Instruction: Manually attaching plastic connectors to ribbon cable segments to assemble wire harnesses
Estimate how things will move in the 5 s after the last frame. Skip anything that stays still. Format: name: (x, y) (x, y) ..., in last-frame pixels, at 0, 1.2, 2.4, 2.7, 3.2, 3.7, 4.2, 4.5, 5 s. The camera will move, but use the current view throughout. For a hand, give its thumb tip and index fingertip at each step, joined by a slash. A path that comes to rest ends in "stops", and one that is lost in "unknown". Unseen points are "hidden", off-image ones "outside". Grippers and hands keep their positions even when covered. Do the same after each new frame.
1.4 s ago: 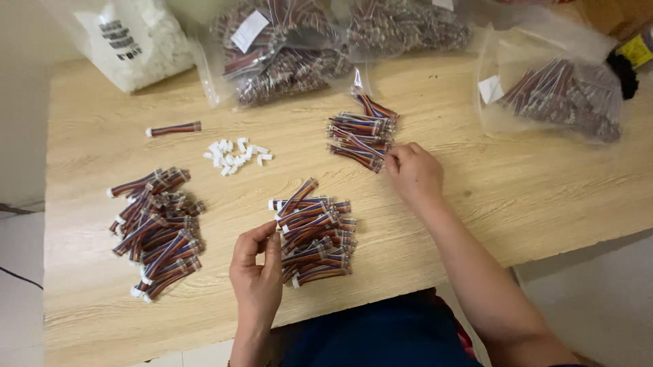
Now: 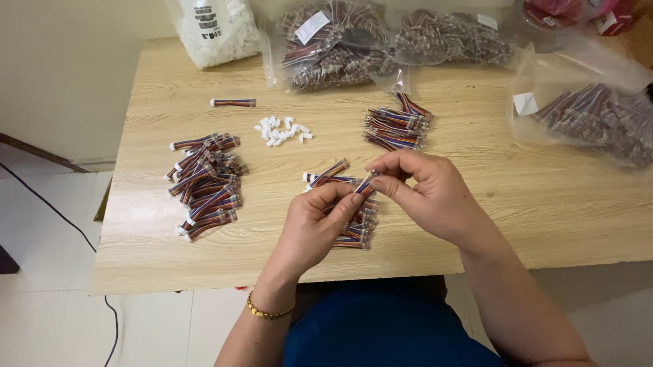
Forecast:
multicolored ribbon cable segment: (364, 185) (360, 200) (359, 205) (360, 187) (358, 157) (355, 167) (351, 195) stops
small white plastic connector: hidden hidden hidden hidden hidden (311, 155) (326, 194) (330, 195) (329, 199)
left hand: (359, 197)/(367, 196) (356, 205)/(345, 222) (349, 210)/(354, 208) (324, 177)/(324, 167) (307, 140)/(299, 138) (315, 158)/(309, 150) (318, 194)/(327, 183) (322, 198)/(331, 182) (321, 200)/(330, 185)
right hand: (373, 178)/(372, 169) (363, 202)/(354, 195) (357, 206)/(366, 210) (354, 189)/(357, 195) (353, 156)/(354, 164) (349, 167)/(352, 175) (349, 198)/(351, 204) (348, 200)/(350, 208) (348, 200)/(350, 209)

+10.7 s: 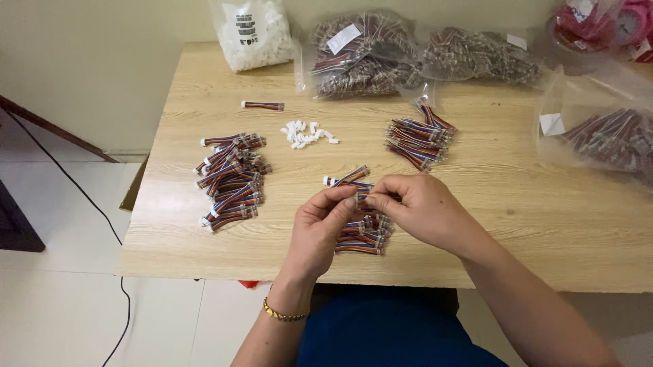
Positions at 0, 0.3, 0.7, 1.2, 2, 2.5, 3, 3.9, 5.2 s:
multicolored ribbon cable segment: (374, 200) (369, 201) (367, 201) (374, 200) (396, 227) (400, 218) (398, 212) (396, 217) (387, 193)
small white plastic connector: (356, 200) (354, 201) (354, 199) (357, 199) (374, 219) (373, 210) (384, 208) (378, 216) (369, 185)
left hand: (351, 200)/(354, 189) (351, 200)/(357, 191) (352, 200)/(357, 194) (356, 201)/(361, 194) (372, 221)/(379, 215) (371, 209)/(377, 204) (386, 211)/(388, 206) (380, 217)/(382, 211) (345, 189)/(361, 187)
right hand: (374, 200)/(372, 207) (370, 200)/(377, 206) (369, 201)/(374, 208) (374, 202)/(373, 205) (392, 228)/(392, 234) (390, 224)/(389, 229) (399, 215)/(397, 221) (388, 219)/(393, 226) (392, 198)/(392, 209)

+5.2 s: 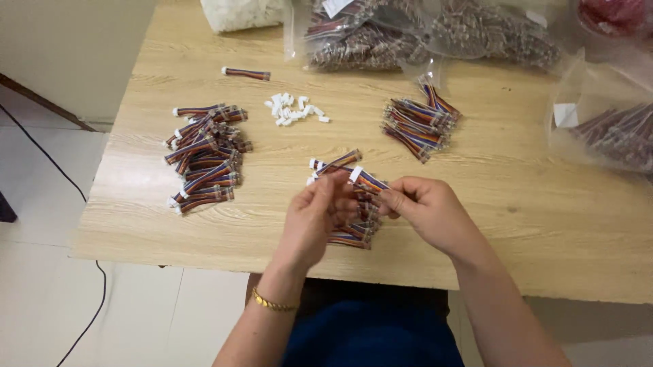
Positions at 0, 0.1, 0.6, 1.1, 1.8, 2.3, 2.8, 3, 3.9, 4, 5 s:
multicolored ribbon cable segment: (375, 185) (374, 184) (372, 187) (374, 190) (376, 189) (371, 200) (371, 203) (373, 202) (377, 209) stops
small white plastic connector: (355, 174) (356, 173) (353, 176) (353, 178) (360, 181) (359, 190) (352, 197) (354, 201) (360, 209) stops
left hand: (327, 177)/(346, 175) (341, 187)/(353, 186) (367, 196)/(369, 196) (353, 190)/(355, 194) (359, 196)/(364, 197) (354, 191)/(358, 185) (349, 198)/(356, 184) (352, 201)/(362, 191) (356, 206)/(366, 195) stops
right hand: (381, 191)/(379, 203) (380, 191)/(379, 202) (372, 197)/(373, 204) (377, 200)/(377, 206) (370, 201)/(371, 198) (369, 212)/(369, 214) (366, 228)/(368, 232) (373, 218)/(375, 221) (381, 215)/(389, 229) stops

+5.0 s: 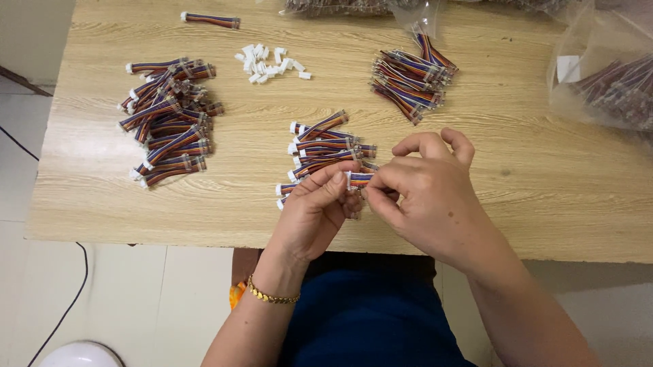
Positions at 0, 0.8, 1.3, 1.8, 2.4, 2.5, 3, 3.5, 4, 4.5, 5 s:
multicolored ribbon cable segment: (366, 180) (363, 175) (360, 174) (359, 172) (343, 153) (340, 150) (341, 157) stops
small white plastic connector: (347, 180) (345, 173) (343, 173) (344, 172) (325, 154) (313, 148) (311, 155) stops
multicolored ribbon cable segment: hidden hidden hidden hidden hidden hidden (418, 64) (414, 61) (403, 86) (374, 163) (368, 161)
left hand: (344, 178)/(355, 166) (345, 176)/(352, 161) (342, 177)/(348, 161) (344, 175)/(350, 161) (325, 155)/(332, 144) (312, 149)/(313, 134) (301, 154)/(300, 136) (305, 157)/(308, 143) (336, 150)/(331, 120) (366, 176)/(367, 193) (360, 173)/(365, 180)
right hand: (369, 186)/(381, 202) (364, 182)/(373, 196) (359, 181)/(367, 191) (358, 178)/(366, 192) (349, 167)/(341, 161) (375, 145)/(370, 133) (455, 63)/(453, 58) (425, 67)/(428, 65) (446, 76)/(436, 68) (387, 147)/(379, 127) (374, 164)/(366, 145)

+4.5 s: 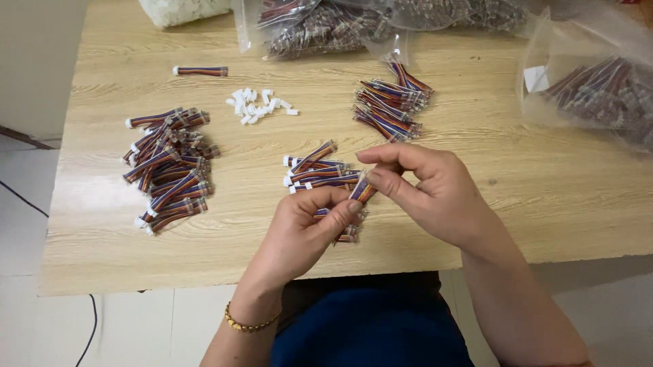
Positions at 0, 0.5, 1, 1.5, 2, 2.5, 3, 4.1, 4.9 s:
multicolored ribbon cable segment: (361, 191) (356, 189) (367, 196) (355, 204) (352, 211) (349, 211) (356, 194) (361, 155) (362, 167)
left hand: (356, 203)/(359, 219) (350, 201)/(356, 206) (343, 213)/(346, 231) (342, 214)/(343, 224) (344, 215)/(343, 218) (341, 214)/(343, 216) (328, 196)/(339, 193) (301, 117)/(300, 116) (294, 134)/(304, 129)
right hand: (371, 176)/(362, 158) (362, 191)/(353, 174) (385, 185)/(383, 170) (359, 210)/(351, 195) (352, 213)/(359, 211) (345, 212)/(357, 215) (351, 196)/(353, 203) (356, 155)/(354, 161) (357, 168)/(355, 174)

